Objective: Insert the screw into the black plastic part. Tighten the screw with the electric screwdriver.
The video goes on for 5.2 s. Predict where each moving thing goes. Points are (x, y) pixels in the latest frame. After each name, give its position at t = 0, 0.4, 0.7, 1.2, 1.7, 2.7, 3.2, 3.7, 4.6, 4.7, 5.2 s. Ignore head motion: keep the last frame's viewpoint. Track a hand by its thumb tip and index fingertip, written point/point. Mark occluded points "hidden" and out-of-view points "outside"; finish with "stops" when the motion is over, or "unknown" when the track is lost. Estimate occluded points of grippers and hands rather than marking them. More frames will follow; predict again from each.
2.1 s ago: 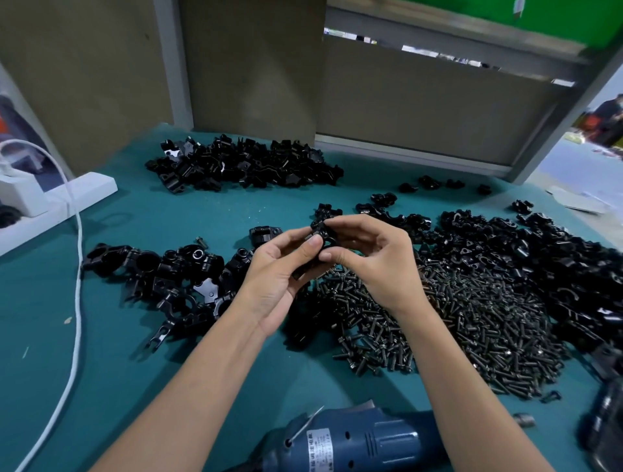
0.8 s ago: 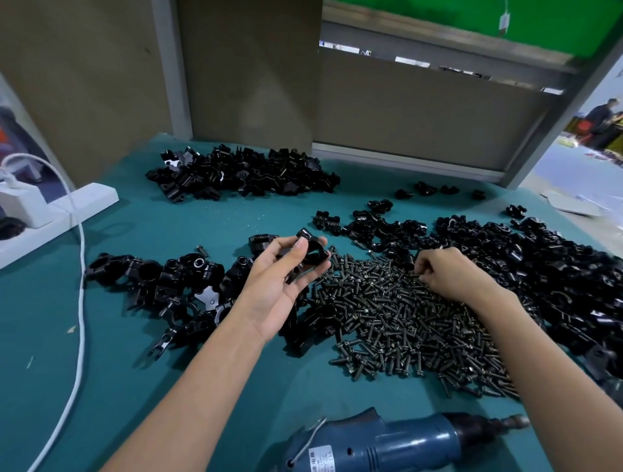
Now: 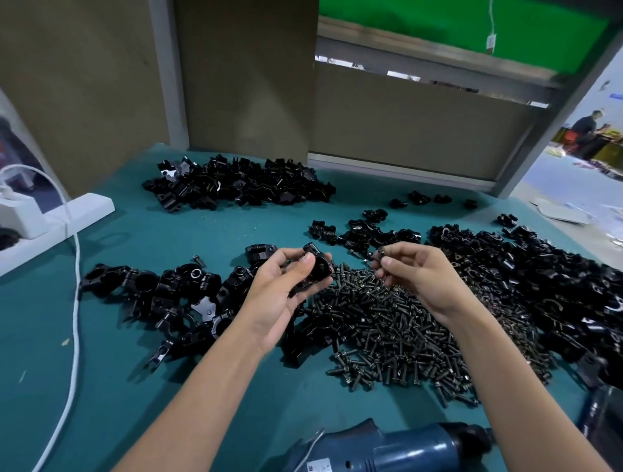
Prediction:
black plastic clamp: (314, 266) (321, 267) (319, 268) (313, 263) (317, 264) (297, 260) (293, 264) (297, 273) (305, 290) stops
blue electric screwdriver: (387, 452) (387, 452) (387, 452) (387, 452) (387, 452) (375, 459) (473, 361) (484, 252) (465, 247) (464, 249) (461, 253)
dark metal screw: (375, 256) (329, 246) (318, 252) (309, 244) (313, 246) (291, 239) (294, 249) (303, 261) (311, 280) stops
dark metal screw: hidden hidden hidden (331, 254) (336, 251) (317, 250) (318, 260) (318, 278) hidden hidden hidden
left hand: (312, 259)/(313, 258) (321, 262)/(319, 259) (319, 264)/(317, 259) (302, 249)/(310, 248) (306, 253)/(314, 248) (290, 246)/(301, 246) (317, 276)/(310, 245) (321, 293)/(322, 259) (322, 315)/(329, 274) stops
right hand: (382, 264)/(374, 258) (342, 250)/(333, 240) (329, 253)/(324, 248) (335, 258)/(324, 234) (330, 251)/(333, 242) (366, 447)/(343, 427) (420, 342)/(430, 297) (467, 242)/(478, 253) (452, 223)/(457, 229) (451, 225)/(456, 232) (449, 230)/(453, 238)

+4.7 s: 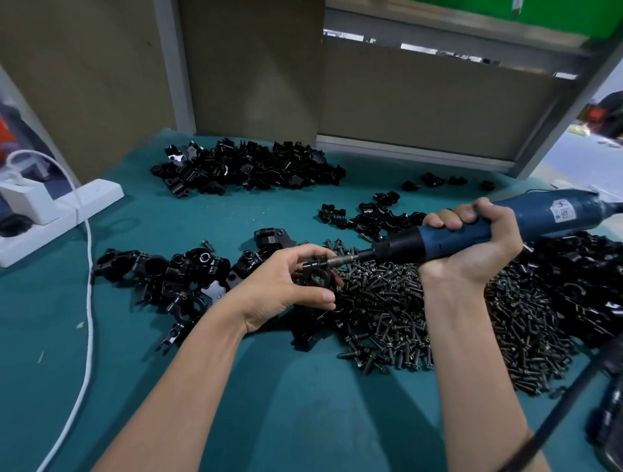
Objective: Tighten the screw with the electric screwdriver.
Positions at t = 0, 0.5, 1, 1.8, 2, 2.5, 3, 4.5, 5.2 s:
black plastic clamp: (314, 274) (314, 276) (313, 276) (313, 276) (313, 276) (315, 282) (305, 259) (308, 268) (304, 267)
blue electric screwdriver: (485, 229) (481, 233) (481, 234) (477, 235) (477, 235) (493, 227) (510, 234) (491, 240) (480, 239)
dark metal screw: hidden hidden hidden hidden hidden hidden (330, 268) (327, 281) (324, 278)
left hand: (333, 302)/(340, 261) (330, 303)/(339, 261) (331, 303)/(332, 269) (329, 302)/(332, 270) (329, 302)/(332, 269) (335, 303)/(342, 269) (327, 288)/(327, 251) (336, 300)/(333, 264) (329, 296)/(329, 260)
right hand: (470, 204)/(476, 211) (468, 210)/(472, 218) (466, 210)/(470, 220) (463, 212)/(466, 222) (461, 212)/(465, 221) (478, 207)/(480, 198) (507, 214)/(504, 200) (483, 225)/(480, 219) (470, 222)/(470, 218)

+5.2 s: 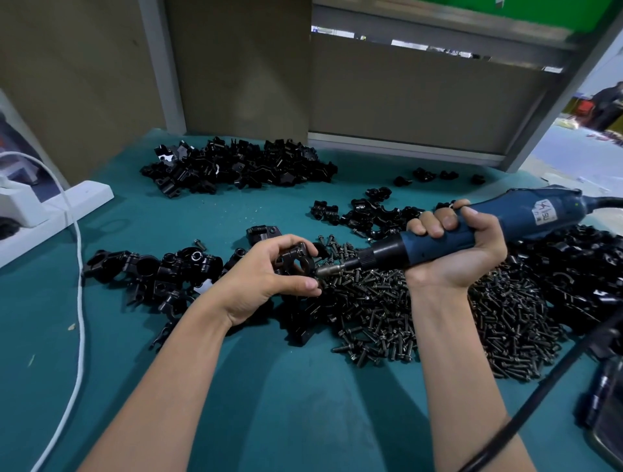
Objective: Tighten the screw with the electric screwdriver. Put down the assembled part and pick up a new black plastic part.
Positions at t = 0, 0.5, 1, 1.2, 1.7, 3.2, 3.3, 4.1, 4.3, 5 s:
blue electric screwdriver: (467, 230) (469, 228) (470, 225) (471, 226) (484, 220) hidden hidden hidden hidden (371, 389)
left hand: (321, 290)/(320, 255) (318, 287)/(319, 253) (318, 286)/(320, 255) (318, 287)/(322, 257) (321, 287)/(329, 265) unknown
right hand: (457, 213)/(457, 209) (458, 211)/(457, 207) (462, 208)/(460, 204) (462, 209)/(460, 204) (473, 208)/(468, 194) unknown

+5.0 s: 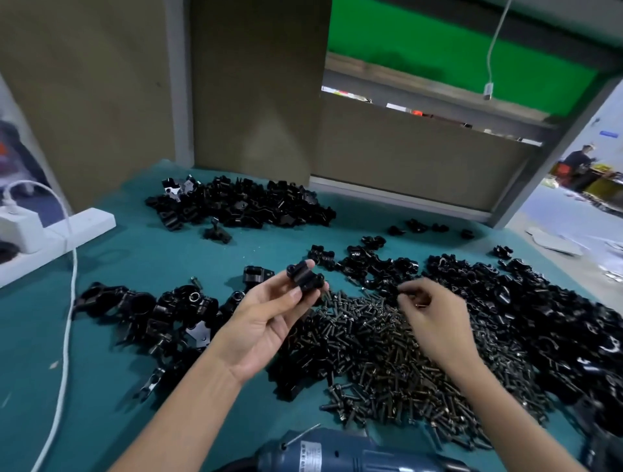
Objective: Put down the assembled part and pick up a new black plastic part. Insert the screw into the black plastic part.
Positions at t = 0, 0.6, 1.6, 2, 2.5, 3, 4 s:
black plastic clamp body: (305, 278) (308, 291) (311, 294) (298, 294) (315, 300) (307, 300) (306, 299)
small black plastic clamp cap: hidden (391, 295) (350, 285) (328, 292) (357, 280) (322, 286) (316, 288)
left hand: (300, 296)/(314, 269) (310, 307)/(311, 281) (308, 293)/(314, 279) (305, 295)/(306, 282) (328, 305)/(325, 286) (327, 301)/(324, 276) (305, 289)/(313, 284)
right hand: (398, 295)/(394, 288) (384, 301)/(393, 303) (353, 277)/(350, 274) (322, 287)/(330, 284) (345, 284)/(346, 260) (334, 300)/(328, 258) (333, 290)/(333, 247)

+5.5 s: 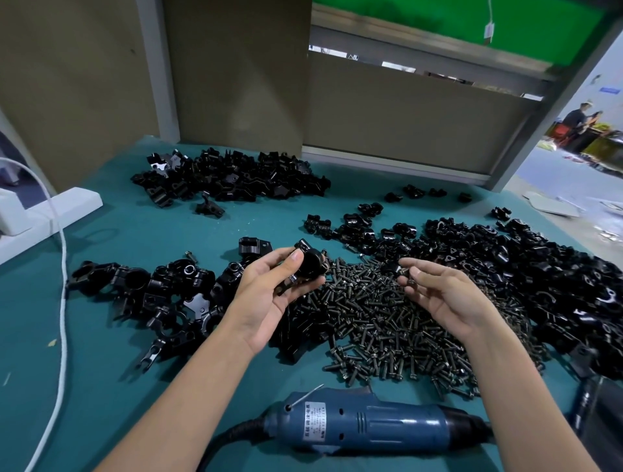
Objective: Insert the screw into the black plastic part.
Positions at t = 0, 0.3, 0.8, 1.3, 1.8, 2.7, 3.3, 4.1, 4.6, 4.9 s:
black plastic clamp body: (302, 267) (303, 266) (306, 268) (313, 269) (309, 267) (315, 271) (300, 264) (305, 269) (320, 272) (315, 268)
small black plastic clamp cap: (312, 256) (313, 256) (315, 257) (321, 261) (317, 258) (324, 264) (309, 252) (314, 257) (329, 261) (325, 256)
dark metal screw: (402, 271) (408, 269) (376, 263) (327, 239) (319, 240) (313, 248) (304, 240) (309, 247) (323, 250) (317, 246)
dark metal screw: hidden hidden hidden hidden hidden hidden (327, 254) (330, 263) (340, 259) (346, 257)
left hand: (300, 255)/(311, 254) (300, 256)/(310, 256) (302, 256)/(313, 256) (315, 264)/(316, 258) (315, 262)/(313, 252) (315, 263)/(323, 259) (293, 250)/(308, 250) (300, 255)/(313, 256) (316, 263)/(327, 258) (312, 257)/(324, 255)
right hand: (408, 274)/(397, 264) (408, 268)/(400, 259) (379, 265)/(372, 265) (324, 239)/(324, 233) (320, 240)/(320, 234) (309, 240)/(319, 220) (335, 255)/(329, 242) (328, 257)/(333, 261) (344, 267)/(336, 259) (352, 261)/(333, 242)

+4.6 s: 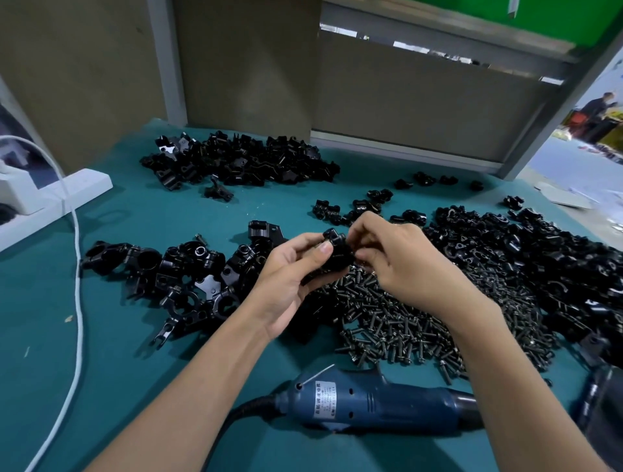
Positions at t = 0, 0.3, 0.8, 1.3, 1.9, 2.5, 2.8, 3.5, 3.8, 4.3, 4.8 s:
black plastic clamp body: (331, 255) (325, 251) (318, 250) (310, 246) (317, 248) (305, 241) stops
small black plastic clamp cap: (340, 244) (336, 240) (328, 238) (321, 235) (327, 238) (314, 229) (315, 230) stops
dark metal screw: (334, 234) (328, 229) (323, 226) (312, 222) (318, 226) (307, 218) stops
dark metal screw: hidden hidden hidden hidden hidden hidden hidden (357, 256) (348, 237) hidden hidden
left hand: (328, 245)/(337, 242) (323, 239)/(334, 239) (319, 238)/(328, 239) (308, 233)/(317, 231) (316, 238)/(323, 238) (303, 230)/(310, 232) (302, 228)/(310, 231) (303, 230)/(310, 231) (309, 233)/(315, 234) (306, 231)/(313, 233) (305, 230)/(312, 232)
right hand: (355, 251)/(347, 243) (363, 245)/(345, 224) (374, 251)/(366, 232) (372, 275)/(369, 272) (353, 240)/(349, 225) (340, 274)/(331, 263) (376, 261)/(345, 247) (360, 258)/(354, 256) (357, 235)/(351, 230) (387, 260)/(365, 249) (349, 309)/(359, 276)

